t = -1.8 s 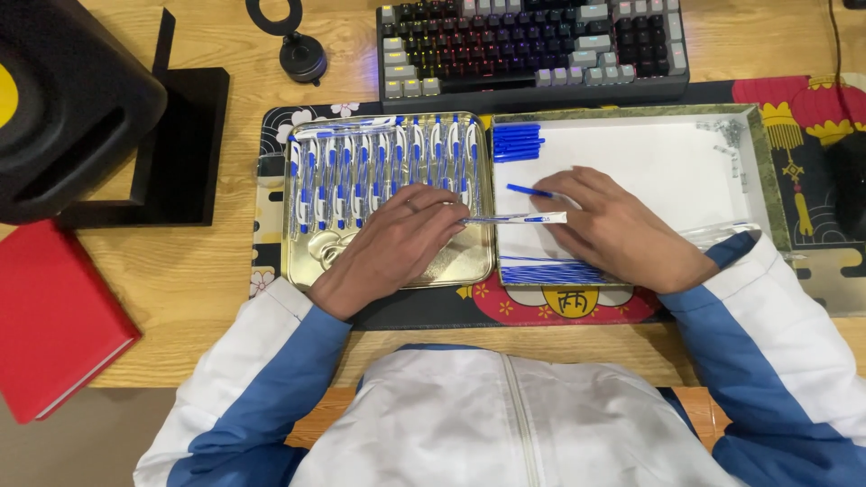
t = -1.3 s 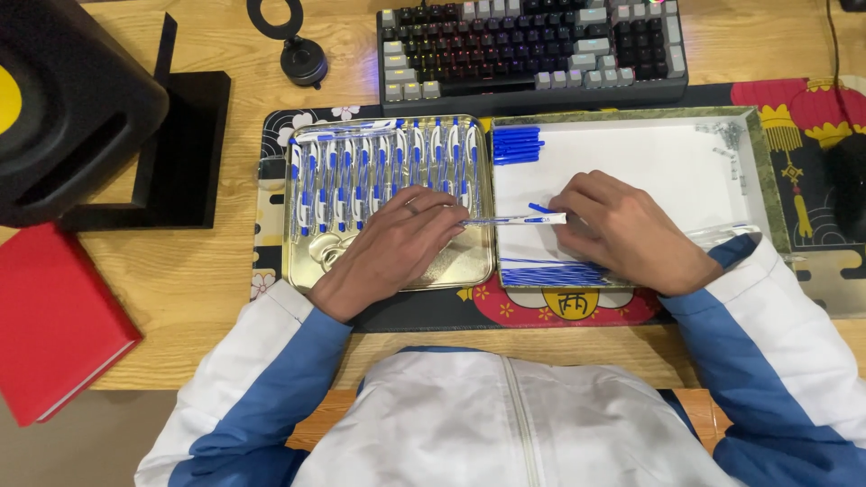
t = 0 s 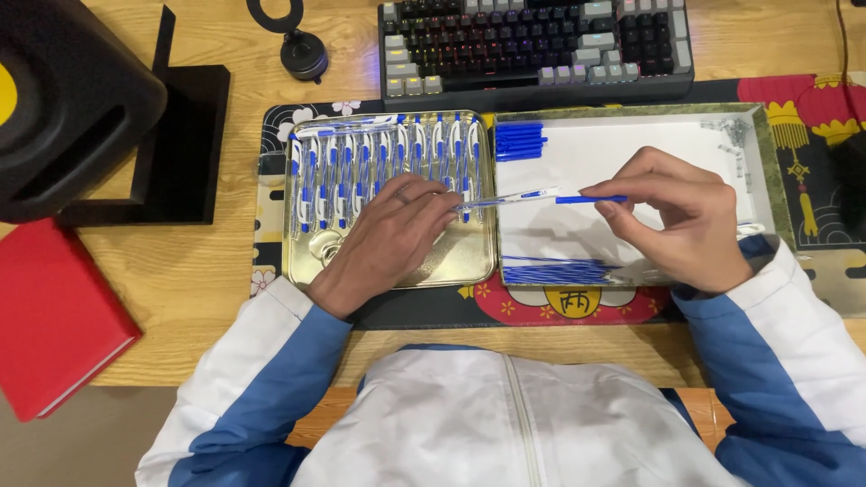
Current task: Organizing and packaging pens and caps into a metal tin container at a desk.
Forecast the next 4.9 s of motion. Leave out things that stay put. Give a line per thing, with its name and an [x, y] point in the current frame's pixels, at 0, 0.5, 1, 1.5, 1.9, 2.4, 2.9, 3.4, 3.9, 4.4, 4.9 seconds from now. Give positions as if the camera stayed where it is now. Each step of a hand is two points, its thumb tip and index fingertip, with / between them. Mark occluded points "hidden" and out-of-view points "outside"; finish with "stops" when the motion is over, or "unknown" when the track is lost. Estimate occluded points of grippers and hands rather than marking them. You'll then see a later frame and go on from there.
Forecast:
clear pen with white and blue clip: [501, 200] [503, 204] [502, 205] [505, 210] [505, 215] [511, 244] [509, 241] [525, 246] [530, 250] [461, 178] [350, 132]
blue pen plunger: [590, 199] [590, 197] [581, 202] [562, 212] [564, 236] [566, 266] hidden hidden hidden hidden hidden
left hand: [453, 215]/[456, 203] [452, 215]/[457, 203] [447, 212]/[455, 202] [448, 214]/[462, 197] [447, 216]/[463, 197] [453, 224]/[480, 210] [453, 230]/[481, 212] [468, 245]/[492, 225] [475, 247]/[499, 222] [411, 191]/[433, 174] [326, 150]/[344, 138]
right hand: [597, 201]/[588, 187] [592, 200]/[582, 187] [584, 208]/[570, 198] [575, 222]/[559, 205] [569, 239]/[553, 208] [580, 272]/[533, 244] [572, 269]/[539, 244] [541, 264]/[521, 243] [545, 265]/[523, 242] [562, 220]/[547, 205] [563, 222]/[548, 210]

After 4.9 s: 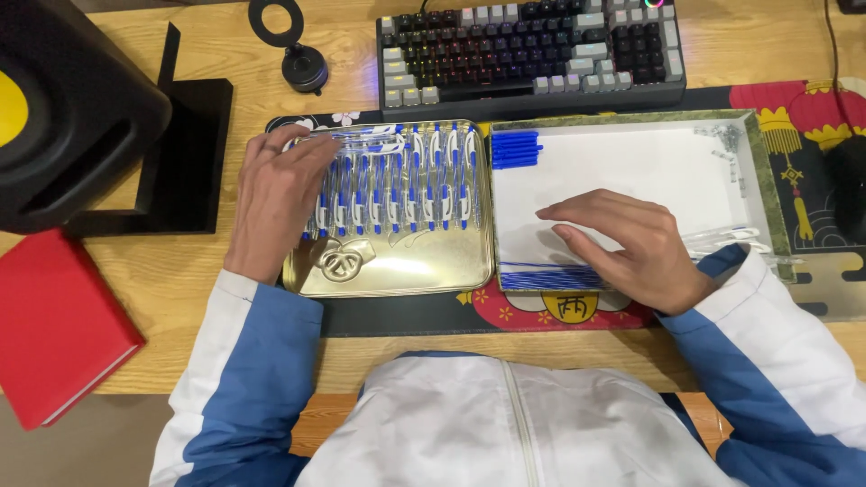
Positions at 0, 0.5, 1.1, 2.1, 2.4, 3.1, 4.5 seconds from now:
left hand: [324, 161]/[341, 149] [317, 165]/[326, 154] [315, 157]/[322, 155] [315, 156]/[318, 154] [315, 154]/[318, 153] [322, 154]/[320, 152] [317, 150]/[319, 139]

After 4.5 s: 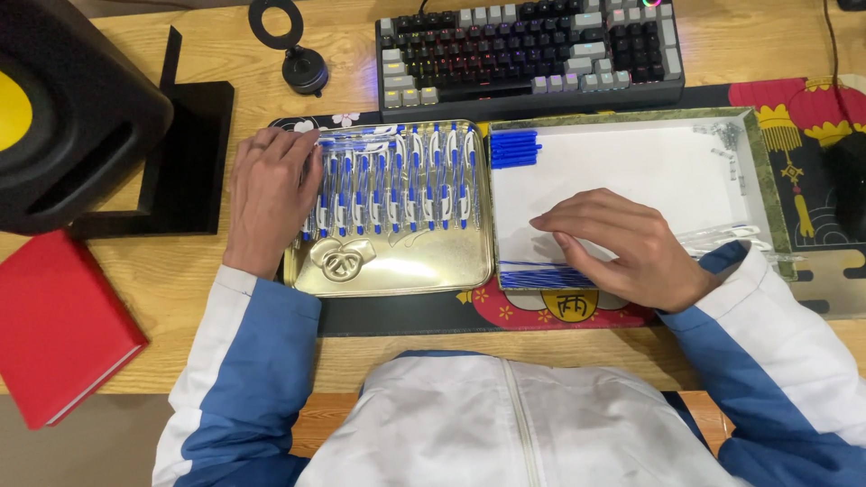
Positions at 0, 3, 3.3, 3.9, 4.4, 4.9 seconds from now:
left hand: [318, 149]/[320, 139] [490, 312]/[519, 272] [483, 238]/[504, 226] [482, 238]/[499, 225] stops
right hand: [554, 237]/[535, 232] [631, 260]/[626, 264] [636, 253]/[628, 249] [662, 240]/[653, 231] [663, 236]/[658, 223] [656, 239]/[650, 232]

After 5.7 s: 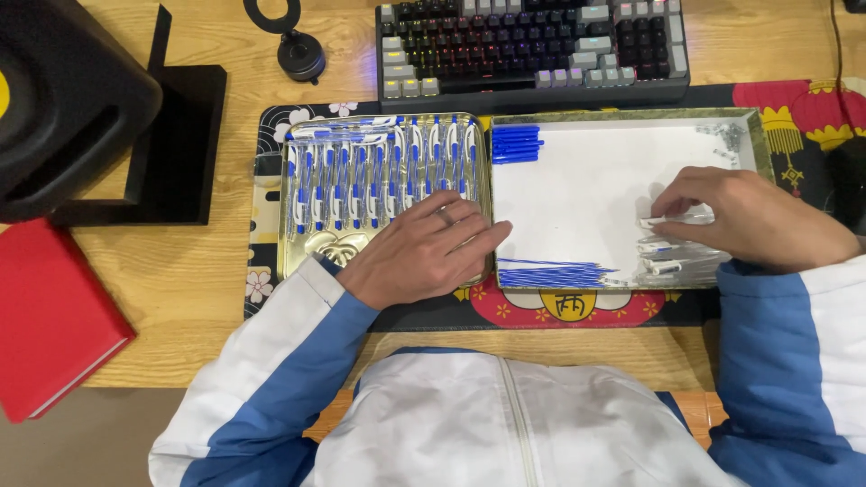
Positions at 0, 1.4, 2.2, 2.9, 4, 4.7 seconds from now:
clear pen barrel with white and blue clip: [687, 221] [695, 197] [542, 259] [548, 246] [543, 243] [540, 231]
left hand: [488, 240]/[502, 229] [491, 242]/[505, 229] [503, 245]/[519, 223] [495, 237]/[507, 229] [494, 240]/[504, 230] [484, 233]/[498, 217]
right hand: [660, 234]/[657, 219] [683, 205]/[685, 192] [559, 273]/[538, 261] [731, 134]/[732, 126] [713, 158]/[726, 147] [597, 231]/[590, 218]

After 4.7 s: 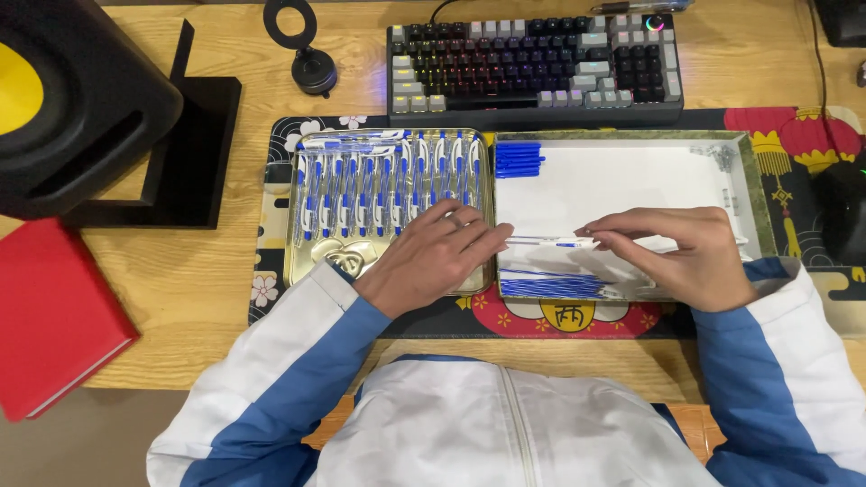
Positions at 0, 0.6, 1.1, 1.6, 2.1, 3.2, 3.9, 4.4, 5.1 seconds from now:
clear pen barrel with white and blue clip: [544, 241] [540, 238] [546, 245] [544, 244] [543, 244] [534, 204] [535, 211] [538, 212] [532, 209]
thin blue ink refill: hidden hidden hidden hidden hidden [594, 235] [588, 241] [588, 254] [648, 199]
left hand: [489, 242]/[504, 227] [479, 239]/[503, 224] [491, 244]/[506, 232] [488, 244]/[505, 231] [483, 241]/[505, 230] [492, 220]/[498, 201] [494, 228]/[507, 205] [493, 230]/[512, 203] [493, 225]/[497, 208]
right hand: [598, 241]/[592, 228] [596, 254]/[590, 232] [567, 284]/[549, 255] [563, 292]/[558, 278] [563, 289]/[562, 281] [591, 223]/[576, 234] [585, 229]/[570, 257] [577, 236]/[567, 260] [643, 190]/[632, 198]

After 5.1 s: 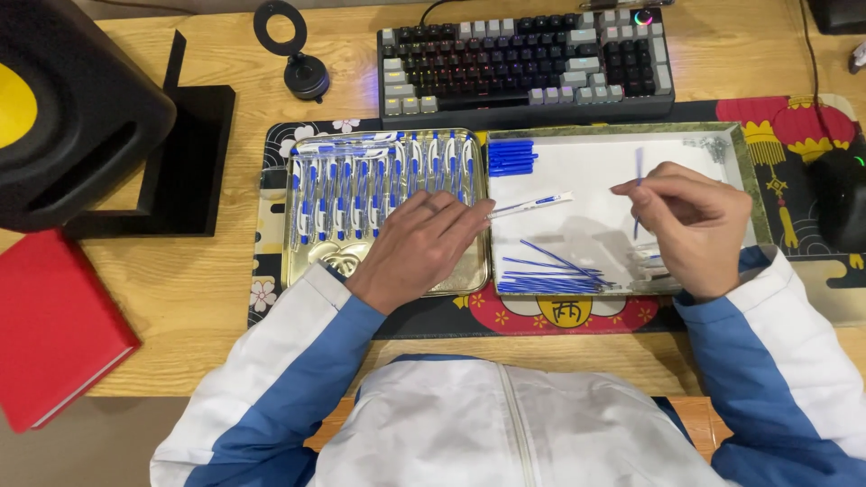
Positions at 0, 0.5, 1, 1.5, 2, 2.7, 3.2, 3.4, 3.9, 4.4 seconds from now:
clear pen barrel with white and blue clip: [522, 207] [523, 208] [529, 219] [533, 222] [534, 225] [534, 226] [533, 226] [533, 226] [532, 223] [528, 218]
thin blue ink refill: [637, 193] [664, 183] [606, 211] hidden hidden hidden hidden hidden hidden hidden
blue pen plunger: hidden hidden hidden hidden [506, 174] [508, 179] [508, 178] [508, 178] [530, 218] [549, 212]
right hand: [631, 185]/[621, 193] [663, 173]/[643, 182] [602, 216]/[592, 208] [554, 237]/[535, 200] [529, 248]/[518, 196] [524, 247]/[511, 198] [525, 247]/[517, 210] [525, 246]/[516, 202] [542, 231]/[547, 223] [551, 229]/[557, 208]

